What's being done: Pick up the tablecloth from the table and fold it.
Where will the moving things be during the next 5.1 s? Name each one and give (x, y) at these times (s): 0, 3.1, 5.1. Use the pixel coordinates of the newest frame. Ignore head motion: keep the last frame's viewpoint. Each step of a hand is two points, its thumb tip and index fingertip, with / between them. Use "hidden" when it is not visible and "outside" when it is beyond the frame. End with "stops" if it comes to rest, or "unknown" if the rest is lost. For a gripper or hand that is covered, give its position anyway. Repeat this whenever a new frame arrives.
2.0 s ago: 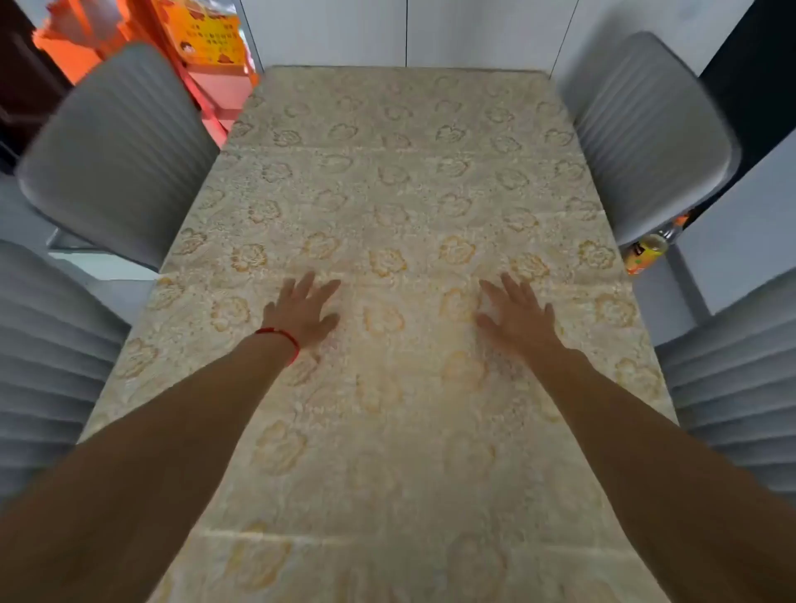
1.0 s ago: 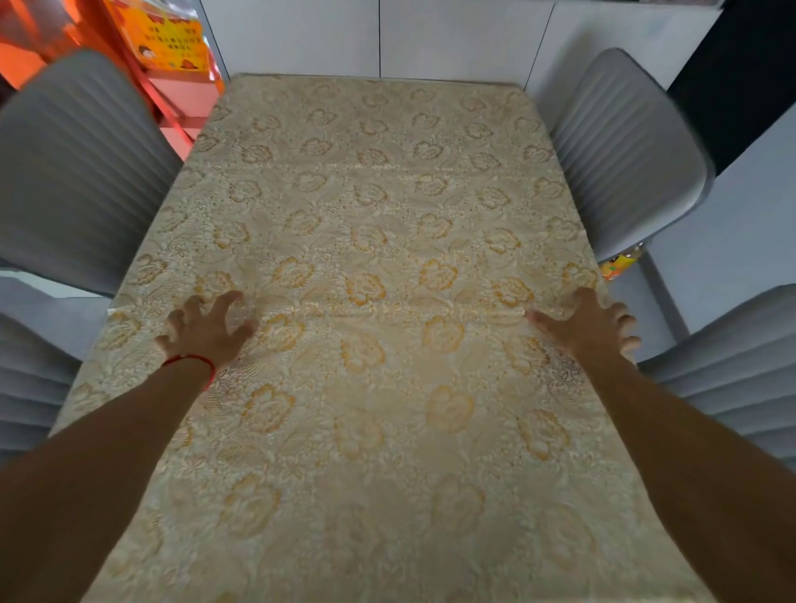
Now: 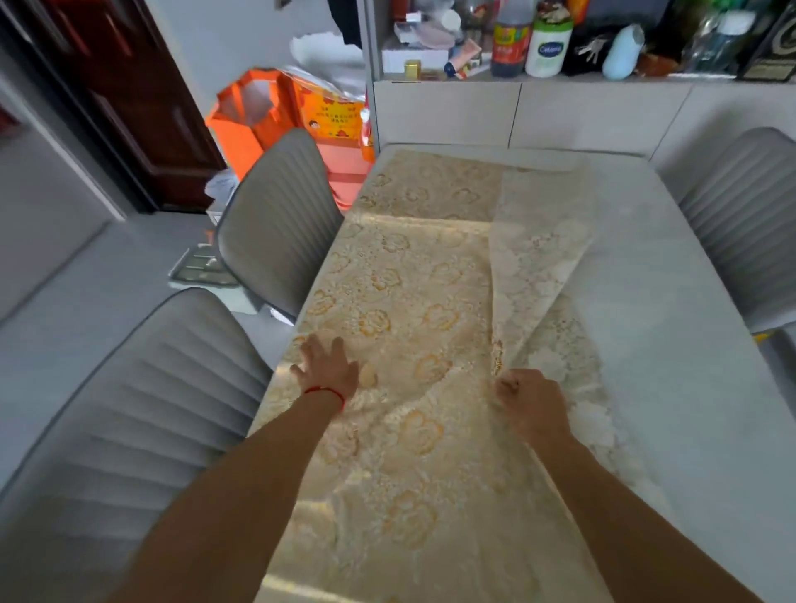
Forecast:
gold floral lace tablecloth: (429, 361) (751, 221) hidden
left hand: (355, 361)/(339, 339) outside unknown

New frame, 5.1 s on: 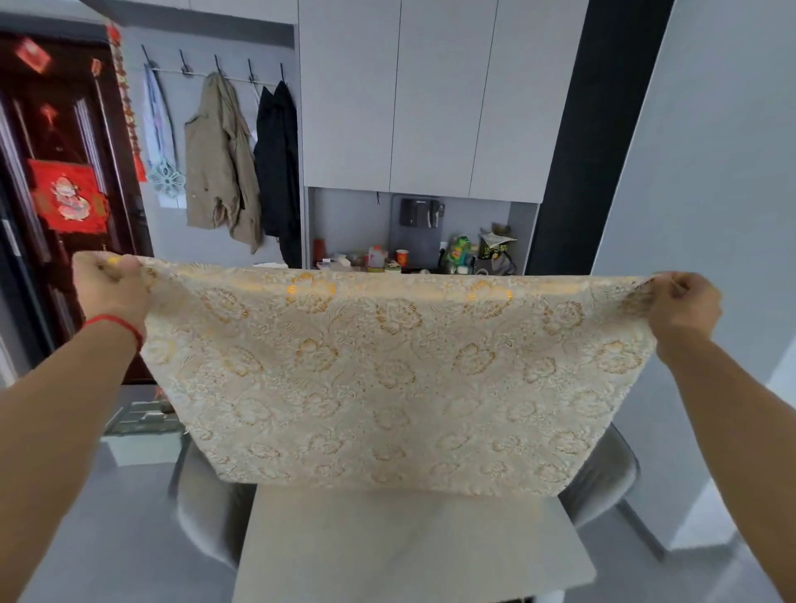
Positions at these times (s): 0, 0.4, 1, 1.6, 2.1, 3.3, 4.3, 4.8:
gold floral lace tablecloth: (396, 379) (481, 581) outside outside outside (334, 589) outside outside
left hand: (127, 258)/(127, 263) outside (297, 276)/(276, 283) (580, 294)/(575, 291) (655, 379)/(631, 374) (274, 260)/(261, 264) (149, 447)/(147, 435) (187, 457)/(183, 446)
right hand: (666, 279)/(659, 276) outside (695, 305)/(666, 306) (584, 322)/(566, 273) (558, 349)/(549, 301) (580, 582)/(590, 559) (556, 554)/(533, 505) (586, 470)/(575, 454)

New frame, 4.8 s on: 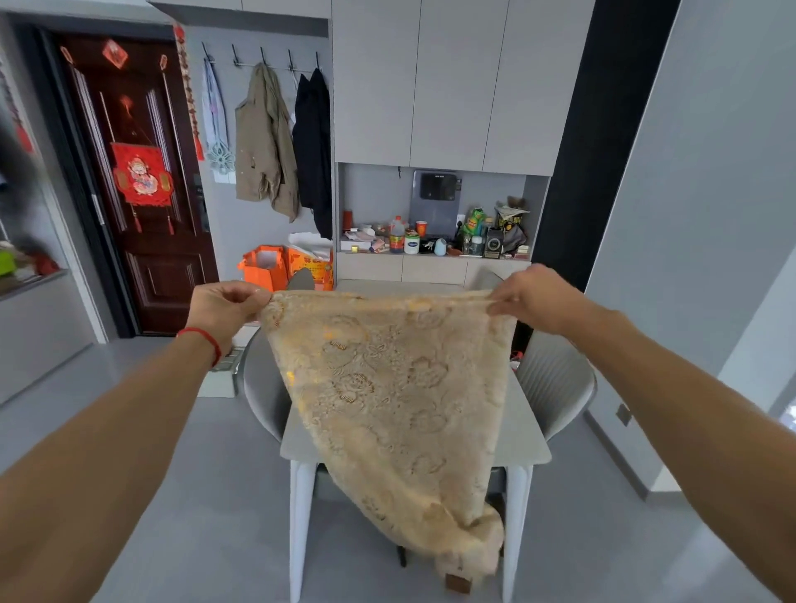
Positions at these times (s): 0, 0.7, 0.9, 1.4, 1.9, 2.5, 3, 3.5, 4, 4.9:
gold floral lace tablecloth: (404, 410) (400, 440) (407, 431) (402, 429) (375, 460) (405, 460) (408, 432) (376, 510) (406, 559) (381, 543)
left hand: (266, 295)/(263, 294) (282, 308)/(283, 304) (281, 307)/(281, 302) (284, 308)/(286, 308) (446, 360)/(432, 328) (408, 323)/(407, 326) (386, 279)/(376, 277) (376, 329)/(336, 350) (403, 519)/(376, 502) (335, 385)/(309, 415)
right hand: (486, 304)/(484, 301) (507, 322)/(510, 318) (508, 324)/(511, 319) (500, 326)/(516, 323) (419, 331)/(423, 313) (478, 437)/(478, 436) (521, 518)/(531, 525) (484, 500)/(478, 487) (433, 457)/(429, 442) (546, 500)/(530, 490)

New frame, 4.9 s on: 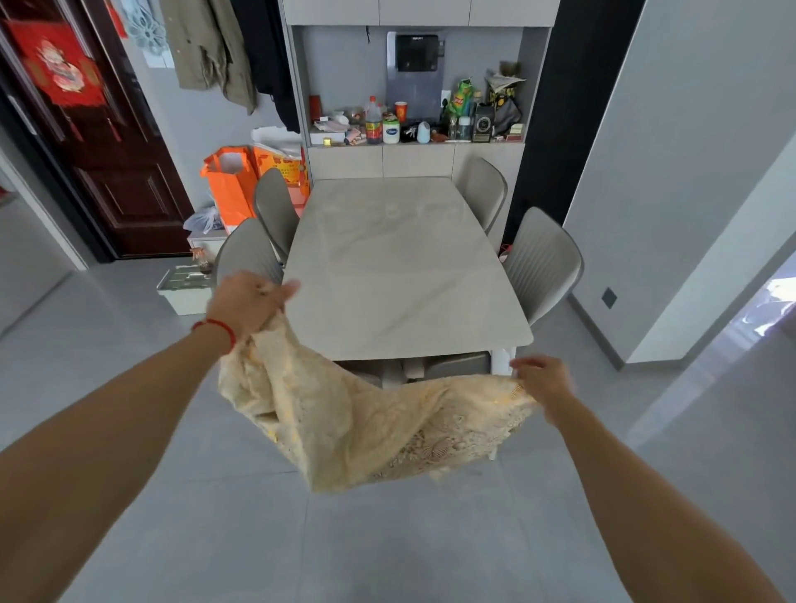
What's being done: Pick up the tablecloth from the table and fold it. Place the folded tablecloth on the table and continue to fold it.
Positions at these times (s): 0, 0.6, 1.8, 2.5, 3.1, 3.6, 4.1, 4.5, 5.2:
gold floral lace tablecloth: (361, 423) (332, 395) (365, 321) (356, 326) (381, 271) (396, 244) (390, 263) (387, 259) (388, 253)
left hand: (296, 280)/(273, 313) (381, 241)/(346, 278) (250, 220)/(252, 221) (233, 222)/(228, 233) (301, 167)/(302, 166) (338, 160)/(338, 161) (347, 286)/(328, 281) (343, 299)/(322, 302) (335, 293)/(335, 296)
right hand: (521, 375)/(507, 368) (353, 295)/(368, 272) (493, 209)/(487, 207) (459, 196)/(457, 188) (460, 153)/(464, 159) (444, 164)/(443, 166) (419, 269)/(423, 260) (429, 284)/(446, 293) (351, 309)/(357, 294)

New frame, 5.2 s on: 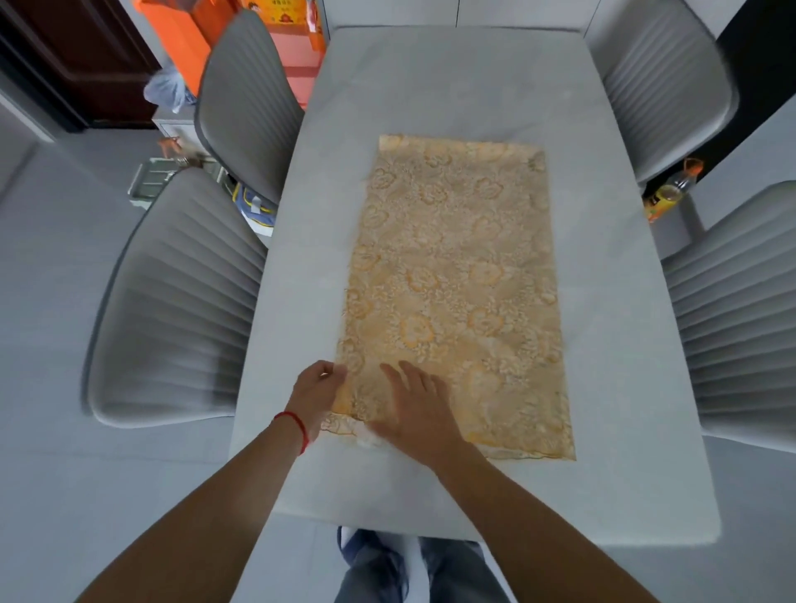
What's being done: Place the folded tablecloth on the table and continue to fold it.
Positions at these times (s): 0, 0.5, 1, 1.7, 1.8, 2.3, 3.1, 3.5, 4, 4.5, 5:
left hand: (344, 367)/(341, 380) (331, 380)/(325, 371) (373, 388)/(347, 377) (323, 381)/(328, 402) (318, 363)/(324, 395) (337, 382)/(329, 343) (349, 338)/(357, 339) (346, 321)/(352, 319) (324, 423)/(340, 409) (315, 420)/(332, 420) (360, 415)/(358, 384)
right hand: (368, 424)/(384, 369) (469, 303)/(463, 316) (490, 278)/(500, 300) (363, 401)/(358, 382) (381, 426)/(375, 398) (535, 462)/(526, 412) (512, 454)/(555, 403) (568, 418)/(562, 399) (554, 446)/(556, 400) (564, 485)/(559, 430) (503, 440)/(523, 397)

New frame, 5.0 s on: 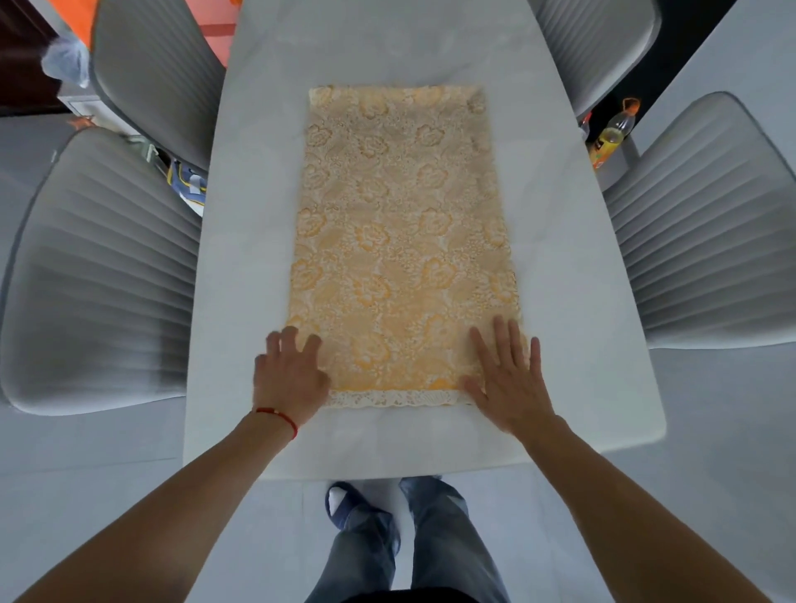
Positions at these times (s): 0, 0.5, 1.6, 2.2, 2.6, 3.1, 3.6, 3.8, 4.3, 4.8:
gold floral lace tablecloth: (400, 236) (400, 236) (400, 290) (402, 336) (402, 346) (396, 330) (401, 276) (400, 263) stops
left hand: (318, 372)/(314, 343) (314, 357)/(280, 346) (322, 404)/(319, 400) (319, 477)/(293, 453) (309, 486)/(302, 494) (266, 450)/(292, 432) (296, 305)/(262, 313) (301, 272)/(273, 279) (303, 270)/(296, 289) (347, 310)/(335, 279)
right hand: (463, 376)/(479, 333) (505, 348)/(533, 331) (521, 400)/(528, 374) (545, 476)/(526, 462) (543, 490)/(536, 475) (553, 451)/(547, 434) (524, 286)/(528, 308) (516, 257)/(515, 276) (503, 252)/(511, 267) (466, 296)/(476, 260)

